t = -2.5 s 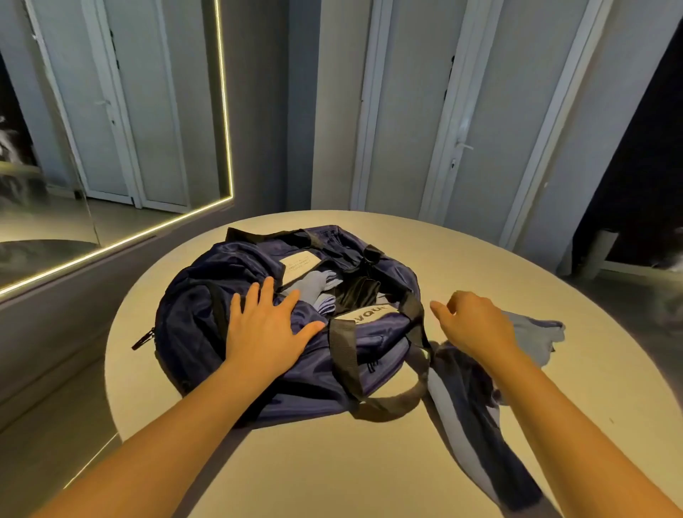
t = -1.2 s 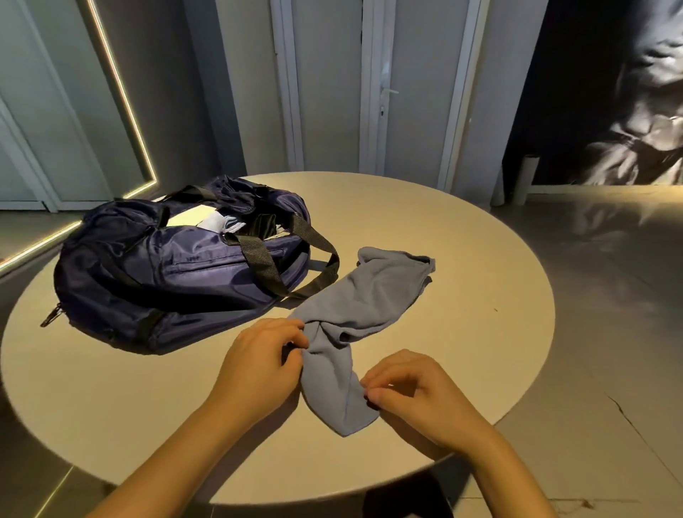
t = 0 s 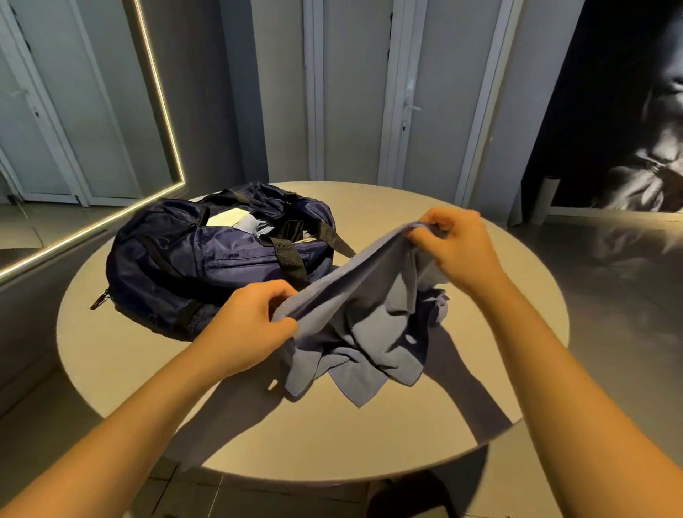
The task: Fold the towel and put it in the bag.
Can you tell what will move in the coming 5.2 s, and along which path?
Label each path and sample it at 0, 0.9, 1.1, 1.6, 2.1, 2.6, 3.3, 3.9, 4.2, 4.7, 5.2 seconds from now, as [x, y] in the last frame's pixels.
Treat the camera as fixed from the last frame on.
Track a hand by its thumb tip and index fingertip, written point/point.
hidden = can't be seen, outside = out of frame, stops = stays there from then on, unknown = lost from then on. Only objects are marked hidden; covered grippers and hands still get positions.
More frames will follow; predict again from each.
gray-blue towel: [363, 315] [333, 312] [326, 318] [357, 357] [358, 360] [384, 330] [365, 366] [366, 366] [368, 366] [356, 351] [337, 355]
left hand: [290, 318]/[301, 312] [225, 234]/[236, 235] [234, 237]/[246, 241] [303, 317]/[311, 315] [306, 339]/[312, 338] [267, 321]/[275, 321] [279, 328]/[281, 333] [279, 327]/[282, 331] [280, 327]/[282, 331] [241, 258]/[246, 265] [283, 213]/[295, 223]
right hand: [411, 227]/[409, 234] [437, 257]/[441, 266] [405, 228]/[408, 238] [457, 308]/[445, 310] [430, 313]/[421, 317] [431, 193]/[431, 205] [418, 314]/[426, 323] [442, 323]/[454, 327] [449, 345]/[453, 343] [407, 211]/[396, 202] [320, 223]/[311, 225]

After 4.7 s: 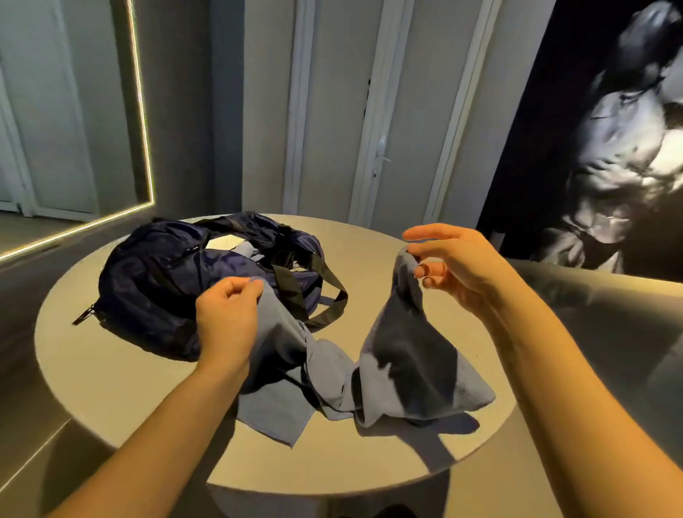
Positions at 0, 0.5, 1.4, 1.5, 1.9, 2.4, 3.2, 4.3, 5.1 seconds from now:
gray-blue towel: [352, 374] [344, 375] [355, 338] [356, 326] [356, 352] [379, 367] [354, 356] [361, 363] [348, 357]
left hand: [259, 281]/[264, 288] [320, 246]/[328, 255] [324, 279]/[332, 279] [324, 295]/[325, 295] [333, 348]/[327, 344] [381, 321]/[374, 317] [329, 215]/[316, 253] [266, 196]/[268, 219] [291, 192]/[299, 196]
right hand: [410, 252]/[401, 244] [350, 256]/[342, 257] [372, 189]/[372, 201] [378, 173]/[375, 180] [395, 235]/[384, 239] [420, 265]/[417, 268] [441, 237]/[433, 237] [465, 254]/[455, 243] [467, 225]/[449, 226]

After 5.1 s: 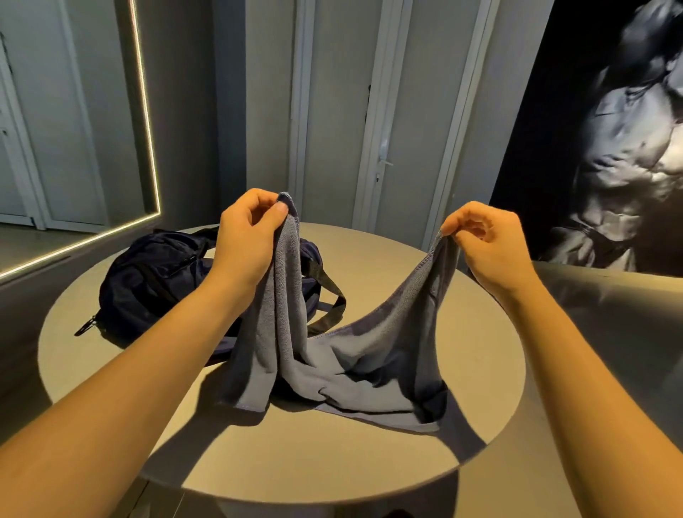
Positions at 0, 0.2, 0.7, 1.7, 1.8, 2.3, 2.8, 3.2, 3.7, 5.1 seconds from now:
gray-blue towel: [341, 363] [347, 349] [355, 368] [354, 378] [356, 378] [395, 416] [401, 436] [399, 437] [415, 363] [380, 395]
left hand: [281, 200]/[289, 203] [283, 179]/[303, 178] [362, 260]/[376, 268] [385, 265]/[383, 272] [381, 276]/[378, 279] [353, 398]/[348, 401] [386, 396]/[380, 416] [401, 393]/[409, 389] [368, 289]/[359, 290] [287, 345]/[293, 346]
right hand: [459, 228]/[440, 229] [465, 209]/[455, 196] [410, 247]/[397, 241] [389, 257]/[384, 257] [399, 258]/[389, 259] [525, 395]/[523, 402] [490, 403]/[478, 403] [484, 407]/[474, 407] [533, 310]/[525, 302] [462, 335]/[456, 331]

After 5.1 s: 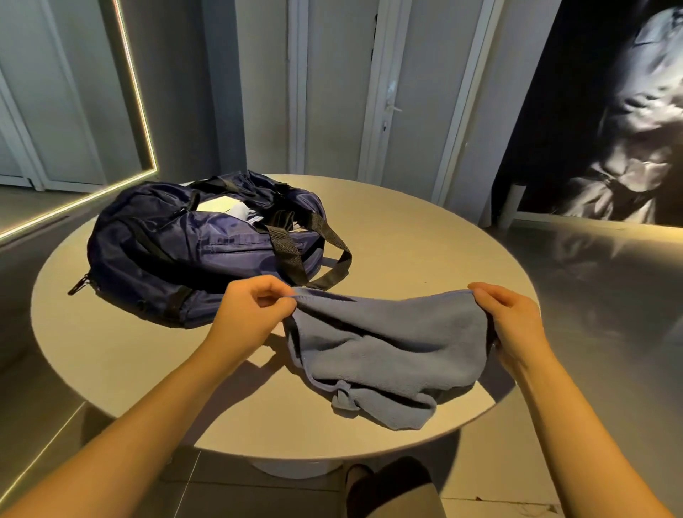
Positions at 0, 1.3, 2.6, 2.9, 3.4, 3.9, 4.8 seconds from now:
gray-blue towel: [386, 352] [337, 235] [381, 355] [383, 367] [384, 356] [382, 342] [377, 357]
left hand: [287, 303]/[294, 304] [140, 116]/[166, 102] [278, 244]/[285, 246] [315, 266]/[321, 268] [350, 289]/[349, 269] [355, 399]/[317, 398] [260, 408]/[281, 401]
right hand: [476, 290]/[469, 287] [515, 87]/[497, 133] [475, 245]/[470, 254] [456, 276]/[450, 281] [440, 281]/[447, 273] [399, 357]/[407, 353] [401, 383]/[407, 349]

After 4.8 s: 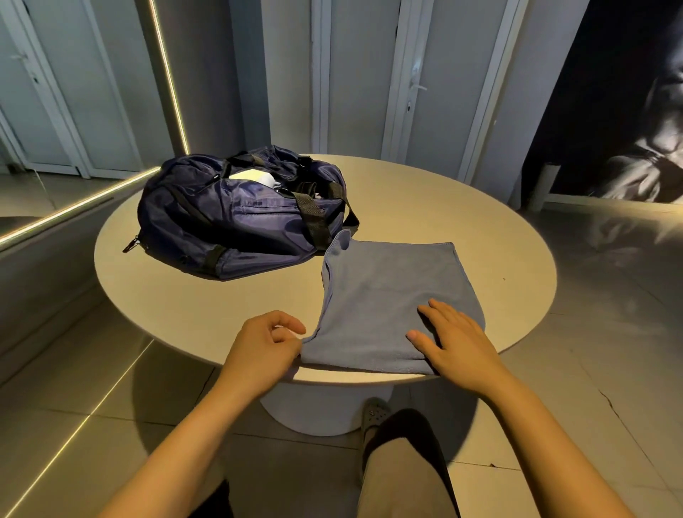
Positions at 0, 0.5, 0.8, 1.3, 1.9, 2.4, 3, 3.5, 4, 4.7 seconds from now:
gray-blue towel: [390, 304] [396, 303] [395, 302] [390, 298] [391, 301] [395, 306] [400, 320] [415, 286] [425, 207] [451, 162]
left hand: [285, 341]/[303, 336] [416, 387]/[410, 320] [441, 378]/[428, 331] [417, 321]/[417, 330] [446, 336]/[446, 346] [434, 339]/[437, 353] [369, 389]/[357, 332] [325, 242]/[332, 243] [350, 92]/[353, 101] [367, 117]/[371, 126]
right hand: [411, 329]/[419, 303] [495, 353]/[488, 367] [464, 361]/[460, 357] [480, 313]/[470, 312] [481, 299]/[477, 307] [496, 345]/[501, 360] [510, 369]/[509, 371] [559, 276]/[553, 270] [570, 114]/[563, 137] [579, 117]/[558, 141]

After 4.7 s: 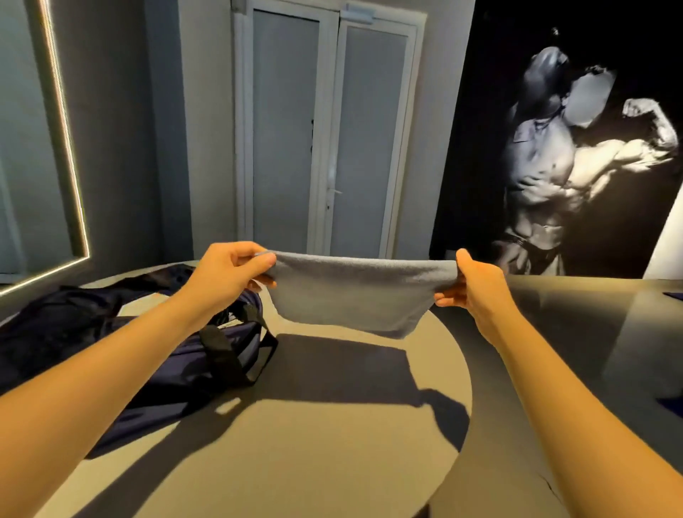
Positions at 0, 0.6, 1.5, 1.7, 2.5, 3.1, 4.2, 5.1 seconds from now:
gray-blue towel: [357, 294] [344, 434] [348, 429] [349, 389] [358, 272] [350, 439] [357, 429] [310, 457]
left hand: [271, 259]/[277, 266] [247, 427]/[238, 445] [249, 400]/[245, 408] [252, 350]/[245, 361] [267, 207]/[267, 215] [255, 385]/[247, 400] [327, 404]/[321, 374] [262, 472]/[261, 433]
right hand: [455, 253]/[444, 269] [449, 408]/[460, 439] [465, 395]/[461, 402] [478, 344]/[473, 357] [470, 217]/[460, 226] [447, 388]/[450, 401] [410, 387]/[431, 403] [350, 444]/[343, 433]

